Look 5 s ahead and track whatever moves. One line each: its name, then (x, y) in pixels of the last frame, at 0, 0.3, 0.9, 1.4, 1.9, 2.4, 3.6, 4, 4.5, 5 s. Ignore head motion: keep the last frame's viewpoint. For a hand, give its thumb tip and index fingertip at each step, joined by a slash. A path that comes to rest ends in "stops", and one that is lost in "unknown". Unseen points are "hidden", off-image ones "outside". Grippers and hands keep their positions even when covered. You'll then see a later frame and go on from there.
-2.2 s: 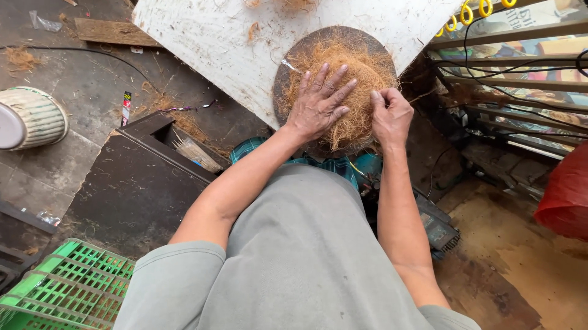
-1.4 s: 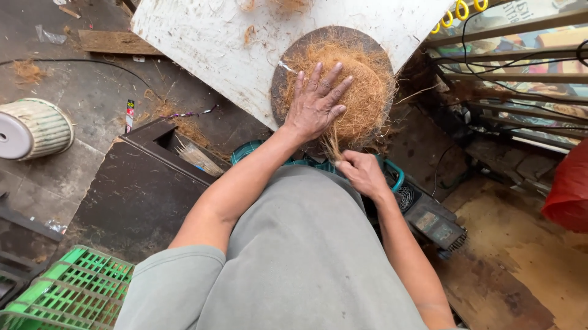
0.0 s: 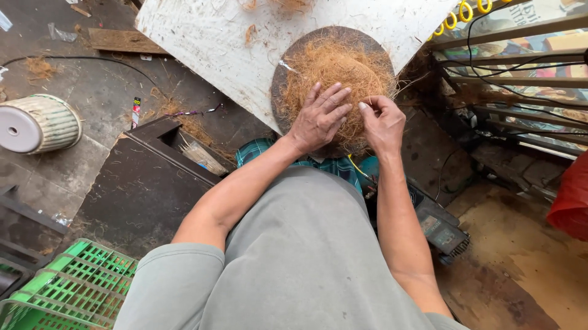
hat mold covered in coconut fiber: (334, 89) (334, 89) (334, 89) (334, 89) (334, 89) (334, 89) (334, 89) (334, 89) (334, 91) (370, 63)
left hand: (348, 118)/(353, 106) (346, 104)/(346, 102) (346, 106)/(347, 109) (343, 105)/(343, 106) (343, 106)/(339, 76) (334, 116)/(328, 69) (305, 69)/(308, 59) (306, 65)/(315, 53) (280, 97)/(268, 85) (331, 132)/(331, 124)
right hand: (362, 104)/(361, 102) (354, 104)/(353, 103) (351, 107)/(352, 106) (356, 106)/(356, 103) (363, 101)/(369, 104) (333, 109)/(342, 79) (318, 105)/(332, 72) (319, 101)/(332, 67) (395, 81)/(397, 87) (432, 3)/(428, 6)

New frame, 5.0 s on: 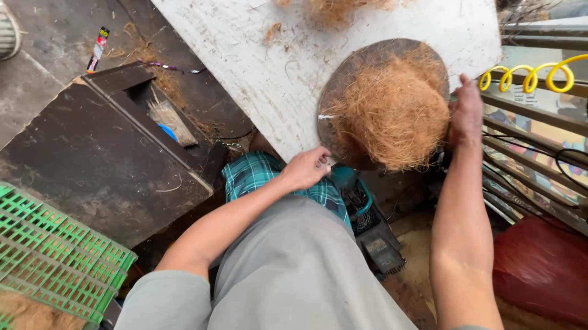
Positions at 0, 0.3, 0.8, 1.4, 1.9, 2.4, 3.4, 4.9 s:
hat mold covered in coconut fiber: (386, 105) (391, 103) (391, 103) (390, 105) (395, 111) (410, 114) (411, 101) (402, 70)
large clump of coconut fiber: (338, 11) (338, 11) (338, 11) (338, 11) (338, 11) (338, 11) (338, 11) outside
left hand: (328, 167)/(330, 155) (350, 113)/(349, 109) (341, 127)/(340, 130) (315, 98)/(316, 103) (385, 115)/(397, 84) (414, 130)/(407, 97) (420, 110)/(438, 88) outside
right hand: (470, 80)/(462, 75) (457, 141)/(445, 149) (349, 130)/(346, 129) (356, 150)/(353, 152) (417, 179)/(418, 174) (490, 146)/(474, 118) (434, 132)/(470, 116) (447, 140)/(453, 128)

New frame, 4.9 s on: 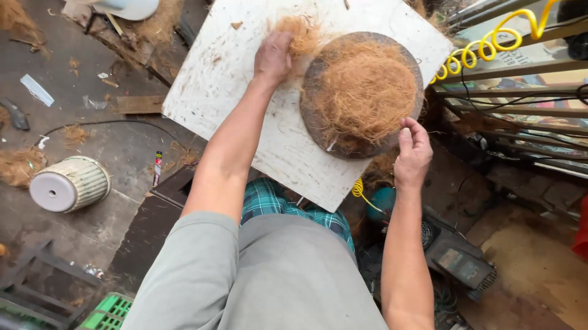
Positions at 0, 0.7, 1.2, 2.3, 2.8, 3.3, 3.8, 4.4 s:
large clump of coconut fiber: (296, 37) (251, 70) (269, 107) (274, 86) stops
small tuft of coconut fiber: hidden hidden hidden (359, 141) (341, 125) (339, 126) (372, 142) (414, 158)
left hand: (280, 53)/(291, 39) (244, 88)/(245, 76) (259, 114)/(281, 101) (283, 69)/(267, 5) (323, 118)/(320, 122) (325, 122)/(317, 126) (236, 49)/(237, 60) (316, 139)/(304, 136)
right hand: (406, 130)/(407, 119) (262, 94)/(285, 48) (276, 106)/(280, 89) (370, 140)/(376, 137) (357, 127)/(361, 125) (355, 126)/(359, 124) (387, 144)/(390, 142) (422, 165)/(423, 164)

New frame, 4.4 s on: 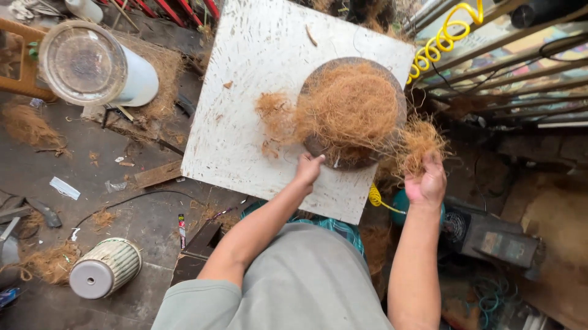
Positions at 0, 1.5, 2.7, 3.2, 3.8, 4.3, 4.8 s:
hat mold covered in coconut fiber: (352, 112) (354, 130) (332, 179) (333, 176) (328, 185) stops
small tuft of coconut fiber: (418, 147) (422, 151) (439, 207) (464, 197) (441, 187) (380, 196) (357, 198)
left hand: (325, 156)/(313, 157) (305, 149)/(292, 138) (278, 174)/(262, 149) (273, 184)/(274, 168) (294, 209)/(264, 181) (300, 202)/(297, 175) (336, 204)/(333, 179)
right hand: (427, 151)/(428, 149) (428, 150)/(426, 151) (443, 210)/(434, 188) (462, 207)/(464, 189) (444, 194)/(451, 178) (390, 189)/(394, 184) (383, 190)/(384, 188)

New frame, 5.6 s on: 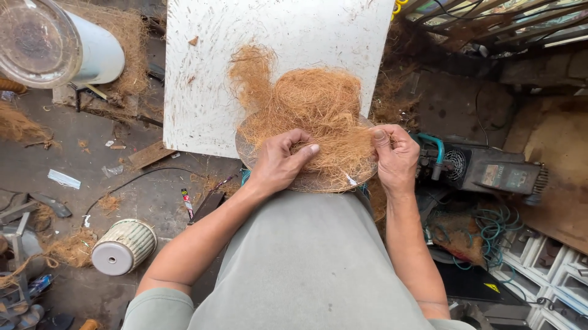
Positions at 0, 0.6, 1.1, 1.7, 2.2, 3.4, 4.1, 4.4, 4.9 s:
large clump of coconut fiber: (251, 76) (251, 76) (251, 76) (251, 76) (251, 76) (251, 76) (251, 76) (251, 75) outside
left hand: (314, 151)/(315, 150) (309, 146)/(293, 112) (339, 172)/(350, 120) (333, 162)/(342, 101) (336, 145)/(326, 97) (347, 142)/(342, 88) (246, 86)/(230, 41) (241, 66)/(241, 75) outside
right hand: (374, 127)/(372, 132) (356, 143)/(364, 129) (347, 160)/(351, 135) (352, 147)/(356, 139) (345, 128)/(348, 123) (365, 105)/(361, 101) (399, 99)/(407, 78) (346, 112)/(352, 85) (260, 37)/outside

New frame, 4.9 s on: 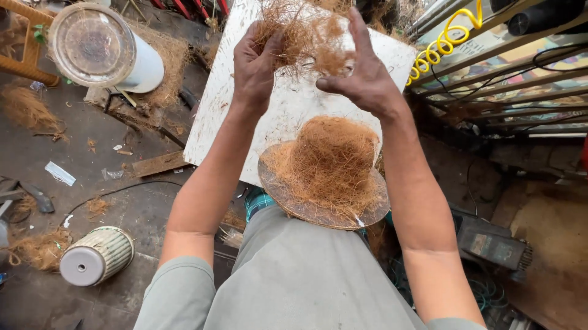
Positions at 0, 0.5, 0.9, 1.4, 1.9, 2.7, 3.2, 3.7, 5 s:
large clump of coconut fiber: (299, 41) (378, 67) (378, 56) (335, 70) (368, 60) (498, 86) (406, 151) (392, 155) (369, 149)
left hand: (281, 34)/(283, 37) (199, 26)/(204, 21) (280, 74)/(264, 49) (328, 80)/(328, 71) (301, 79)/(293, 33) (281, 71)/(261, 45) (394, 161)/(389, 133) (363, 146)/(358, 133) (348, 124)/(351, 137)
right hand: (314, 84)/(352, 8) (392, 56)/(391, 47) (391, 54)/(399, 49) (343, 57)/(364, 24) (365, 56)/(366, 44) (532, 60)/(536, 51) (425, 135)/(417, 144) (429, 140)/(411, 153) (407, 136)/(393, 148)

